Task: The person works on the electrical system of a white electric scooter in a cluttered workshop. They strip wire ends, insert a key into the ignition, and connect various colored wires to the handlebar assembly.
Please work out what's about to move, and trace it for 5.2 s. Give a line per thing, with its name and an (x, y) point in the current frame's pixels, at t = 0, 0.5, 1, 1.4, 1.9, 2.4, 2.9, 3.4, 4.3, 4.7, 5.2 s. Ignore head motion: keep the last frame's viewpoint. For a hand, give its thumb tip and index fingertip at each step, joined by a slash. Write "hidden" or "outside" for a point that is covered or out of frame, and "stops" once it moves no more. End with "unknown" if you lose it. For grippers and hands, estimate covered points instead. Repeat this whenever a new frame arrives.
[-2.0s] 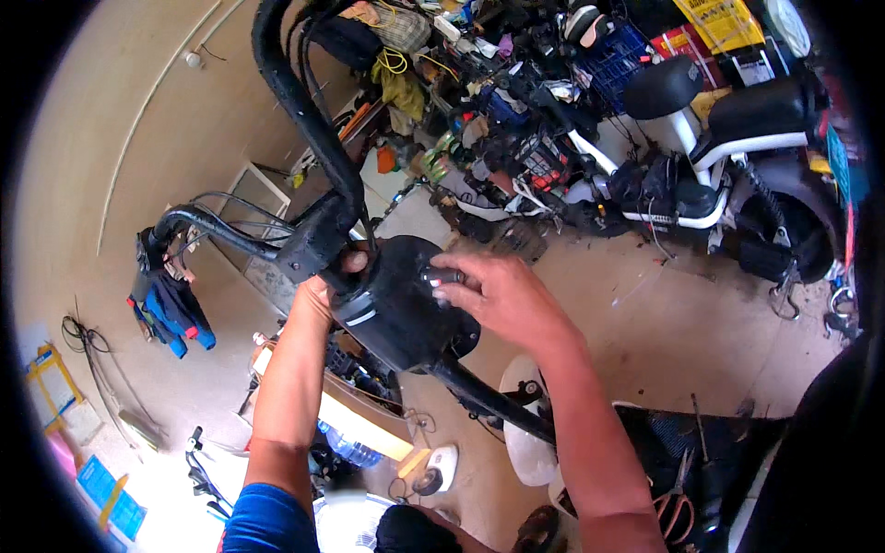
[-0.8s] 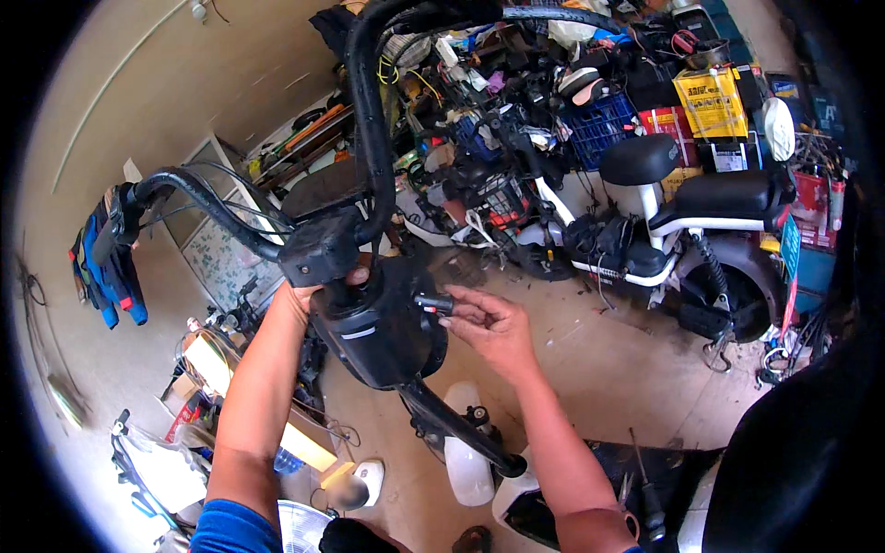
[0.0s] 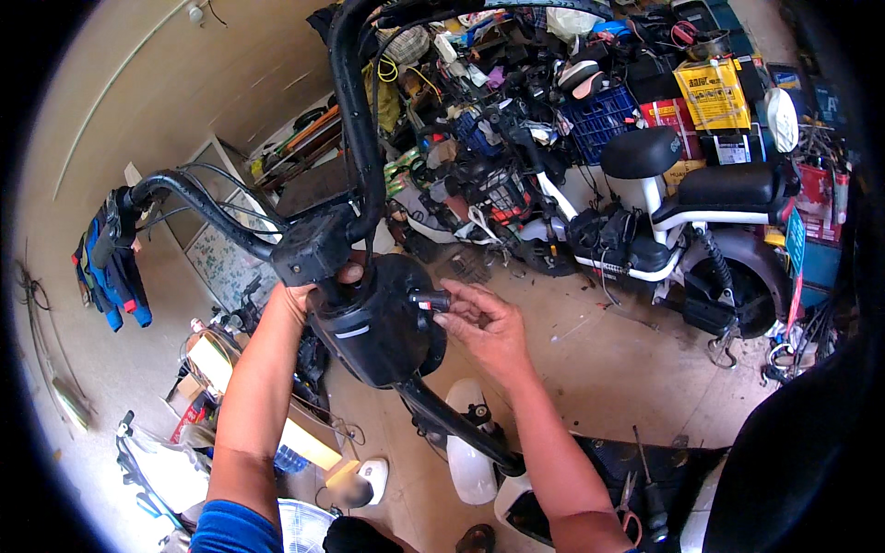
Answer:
right hand: (438, 322)/(441, 286) (439, 320)/(440, 285) (434, 312)/(433, 277) (431, 311)/(429, 278) (425, 311)/(423, 281) (426, 316)/(424, 282) (422, 312)/(422, 286) (421, 311)/(424, 287) (429, 302)/(430, 274) (428, 304)/(415, 285) (435, 302)/(419, 289)

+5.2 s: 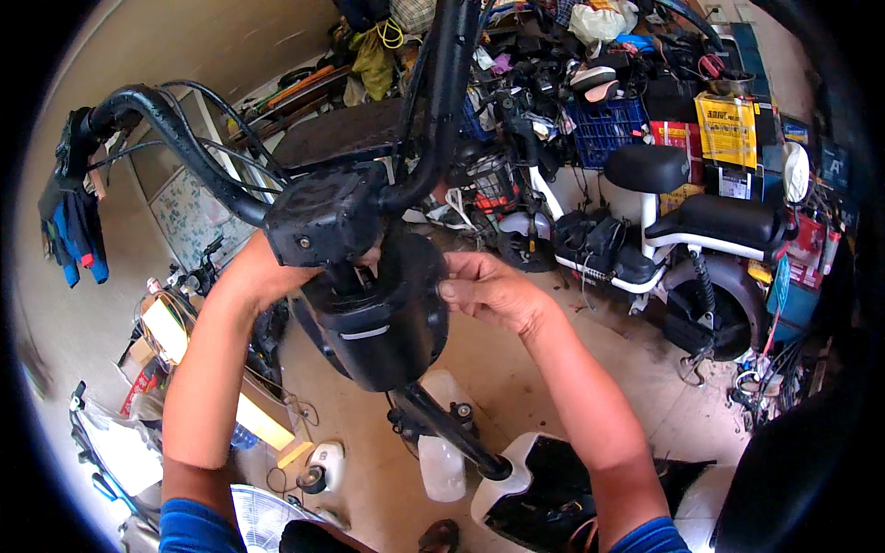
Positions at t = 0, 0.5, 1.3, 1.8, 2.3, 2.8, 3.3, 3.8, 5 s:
black scooter handlebar assembly with housing: (346, 274) (342, 275) (339, 272) (334, 272) (326, 273) (338, 271) (332, 273) (335, 270) (302, 252)
left hand: (348, 257)/(353, 219) (391, 345)/(327, 269) (389, 344)/(327, 271) (388, 343)/(324, 271) (390, 347)/(325, 271) (390, 344)/(326, 270) (395, 348)/(328, 268) (390, 348)/(330, 268) (361, 348)/(312, 242)
right hand: (441, 293)/(420, 274) (435, 289)/(413, 272) (432, 291)/(410, 266) (431, 298)/(409, 268) (427, 302)/(404, 268) (432, 288)/(408, 264) (435, 287)/(408, 261) (437, 288)/(399, 255) (435, 276)/(414, 269)

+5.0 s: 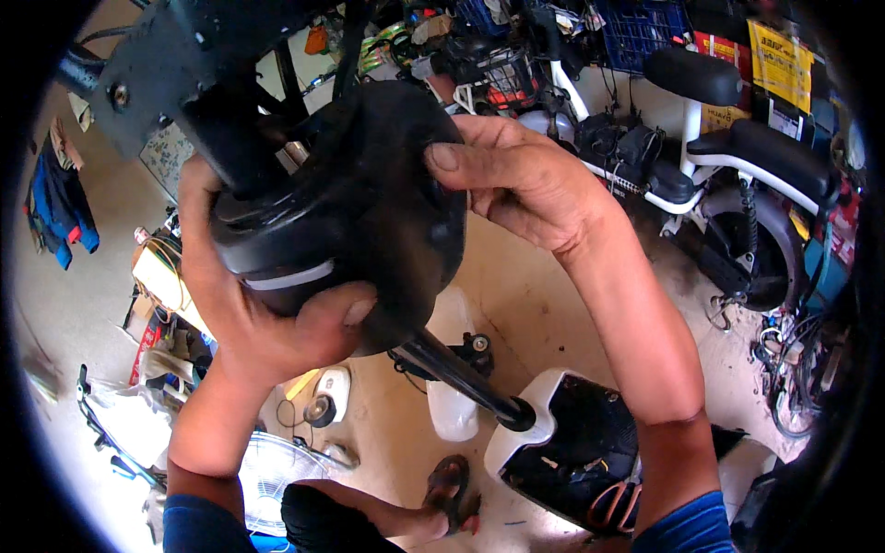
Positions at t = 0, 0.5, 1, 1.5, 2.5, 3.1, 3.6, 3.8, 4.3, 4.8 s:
black-headed ignition key: hidden hidden hidden hidden (582, 442) (538, 248) (488, 196) (486, 191) (485, 165) (475, 174)
left hand: (320, 287)/(236, 130) (370, 278)/(255, 155) (379, 272)/(274, 157) (383, 260)/(272, 149) (394, 434)/(344, 388) (433, 445)/(432, 426) (440, 443)/(449, 429) (439, 446)/(449, 433) (444, 458)/(456, 441) (441, 460)/(451, 442)
right hand: (438, 161)/(404, 155) (452, 146)/(413, 134) (453, 195)/(425, 147) (448, 180)/(457, 202) (576, 465)/(587, 448) (539, 281)/(548, 268) (519, 222)/(521, 199) (523, 216)/(523, 187) (532, 178)/(518, 152) (533, 200)/(505, 163)

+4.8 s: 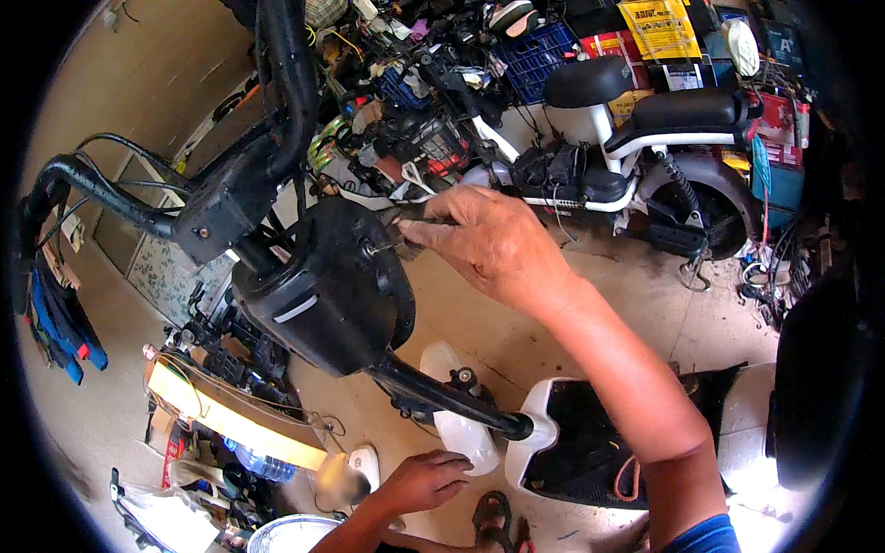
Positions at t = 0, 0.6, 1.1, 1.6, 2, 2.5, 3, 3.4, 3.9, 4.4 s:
left hand: (464, 485)/(469, 468) (465, 486)/(471, 468) (463, 487)/(471, 468) (460, 489)/(468, 470) (460, 486)/(466, 465) (462, 486)/(468, 464) (464, 487)/(470, 465) (460, 491)/(468, 469) (454, 500)/(461, 476) (413, 494)/(406, 466)
right hand: (443, 247)/(412, 229) (435, 256)/(408, 232) (426, 253)/(409, 232) (423, 261)/(414, 237) (424, 254)/(414, 231) (423, 253)/(414, 231) (418, 242)/(401, 227) (391, 244)/(378, 226) (396, 220)/(400, 214) (438, 299)/(449, 247)

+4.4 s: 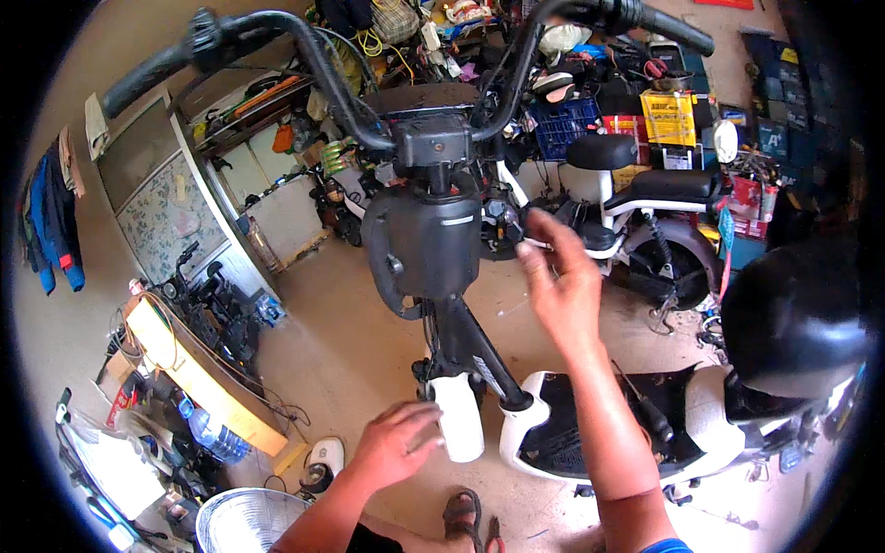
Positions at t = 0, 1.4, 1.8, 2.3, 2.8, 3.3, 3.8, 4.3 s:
black scooter handlebar assembly with housing: (438, 180) (448, 180) (463, 178) (462, 160) (459, 138) (450, 194) stops
short thin wire piece: hidden hidden hidden hidden hidden hidden (540, 499) (520, 505)
right hand: (525, 250)/(534, 221) (466, 282)/(505, 246) (460, 275)/(485, 248) (476, 292)/(497, 259) (580, 431)/(590, 395) (538, 510)/(539, 483) (547, 505)/(555, 495) (528, 515)/(530, 501)

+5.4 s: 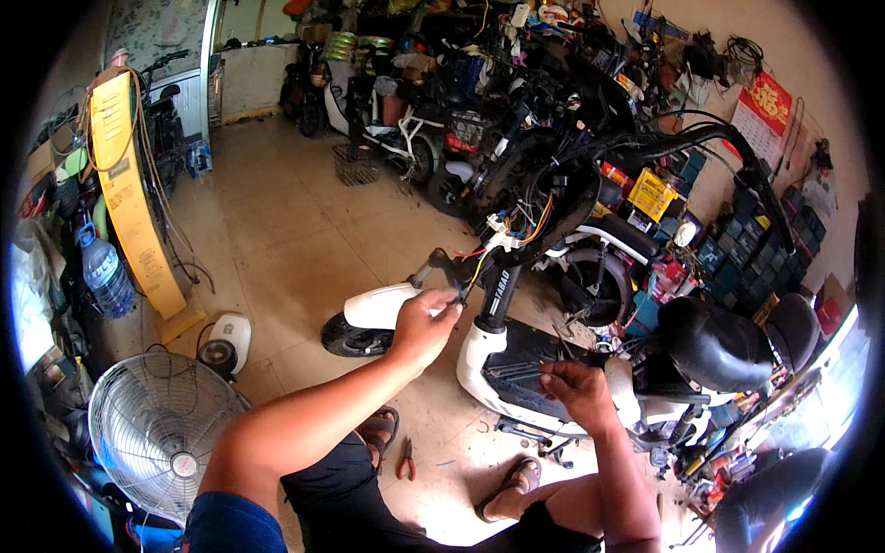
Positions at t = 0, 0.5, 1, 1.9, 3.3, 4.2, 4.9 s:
yellow wire with white connector: (477, 267) (496, 262) (506, 267) (493, 272) hidden (484, 266) (484, 266)
short thin wire piece: (541, 365) (526, 357) (537, 345) (570, 344) hidden hidden hidden
left hand: (458, 307)/(455, 294) (502, 287)/(505, 280) (514, 293)/(519, 290) (488, 305)/(492, 298) (531, 201)/(541, 184) (531, 197)/(536, 184) (538, 206)/(529, 188)
right hand: (544, 380)/(541, 375) (532, 366)/(528, 358) (540, 353)/(535, 347) (580, 354)/(581, 345) (577, 190)/(558, 168) (575, 205)/(567, 186) (572, 193)/(542, 162)

